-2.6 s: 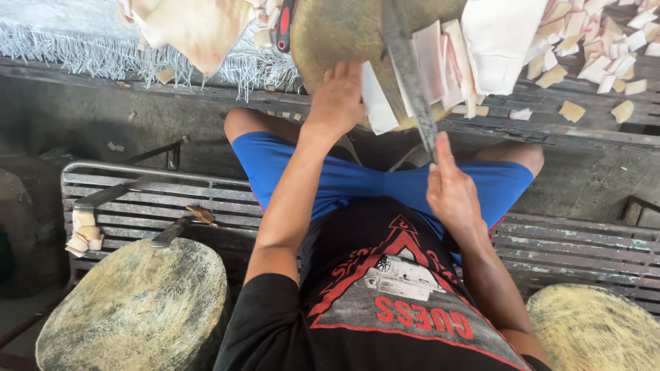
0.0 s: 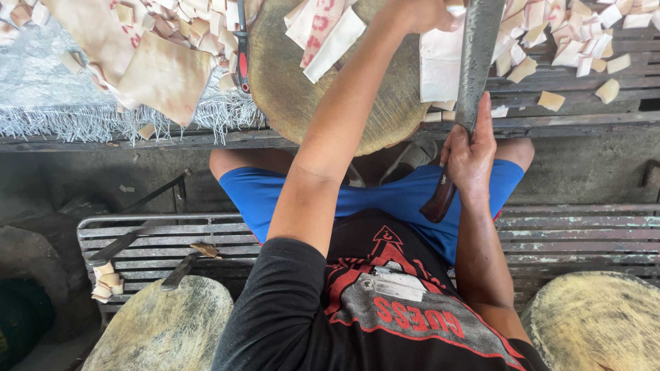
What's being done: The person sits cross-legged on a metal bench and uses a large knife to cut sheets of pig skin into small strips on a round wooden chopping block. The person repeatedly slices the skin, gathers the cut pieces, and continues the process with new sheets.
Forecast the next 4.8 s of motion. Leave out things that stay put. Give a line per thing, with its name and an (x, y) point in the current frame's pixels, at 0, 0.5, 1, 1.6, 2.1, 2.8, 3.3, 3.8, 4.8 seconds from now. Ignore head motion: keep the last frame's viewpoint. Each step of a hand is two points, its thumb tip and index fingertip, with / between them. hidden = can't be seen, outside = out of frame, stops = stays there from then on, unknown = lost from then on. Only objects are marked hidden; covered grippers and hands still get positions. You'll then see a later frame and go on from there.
large steel knife: (474, 74) (481, 60) (454, 70) (446, 80) (454, 90) (400, 97) (397, 100) (383, 104) (402, 103)
white pig skin strip: (334, 45) (334, 45) (334, 45) (327, 56) (384, 126) (376, 132) (376, 127) (372, 126) (408, 96)
bunch of pig skin strips: (309, 19) hidden hidden (292, 37) (292, 37) (292, 37) (292, 37) (292, 37) hidden
right hand: (459, 128)/(489, 91) (469, 120)/(494, 81) (447, 131)/(471, 91) (444, 152)/(466, 112) (452, 171)/(475, 134) (436, 189)/(437, 154) (435, 193)/(435, 161) (427, 192)/(426, 159) (435, 192)/(436, 158)

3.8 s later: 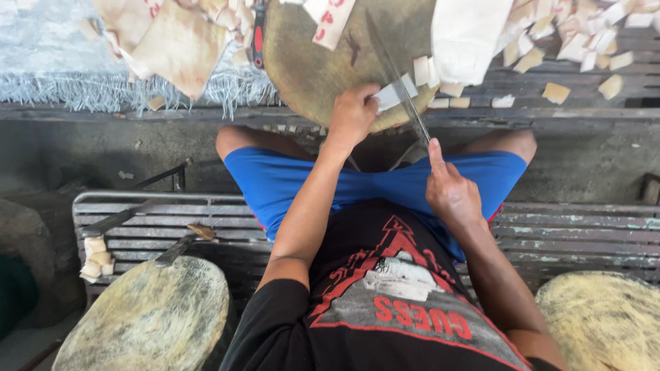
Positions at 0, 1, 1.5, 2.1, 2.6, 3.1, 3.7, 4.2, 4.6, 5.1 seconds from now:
large steel knife: (400, 85) (420, 84) (446, 75) (480, 84) (469, 81) (472, 85) (382, 96) (389, 110) (431, 70) (446, 66)
white pig skin strip: (394, 94) (429, 70) hidden hidden hidden hidden hidden hidden hidden hidden
red-stamped pig skin strip: (334, 23) (346, 14) (386, 88) (394, 103) (389, 104) (391, 99) (395, 96) (409, 88) (443, 60) hidden
pale pink pig skin strip: hidden hidden (347, 13) (347, 13) (347, 13) (347, 13) (347, 13) (358, 7) (367, 11) (393, 90)
left hand: (377, 99)/(379, 91) (345, 41)/(328, 15) (369, 108)/(386, 90) (365, 119)/(375, 103) (357, 125)/(365, 114) (364, 121)/(368, 118) (365, 116)/(364, 114) (333, 29)/outside (354, 36)/(348, 7) (370, 113)/(384, 82)
right hand: (437, 175)/(439, 140) (444, 175)/(449, 141) (460, 160)/(472, 126) (474, 174)/(498, 150) (461, 176)/(484, 150) (463, 175)/(486, 151) (431, 183)/(428, 153) (438, 188)/(434, 155) (454, 156)/(461, 122) (463, 157)/(478, 127)

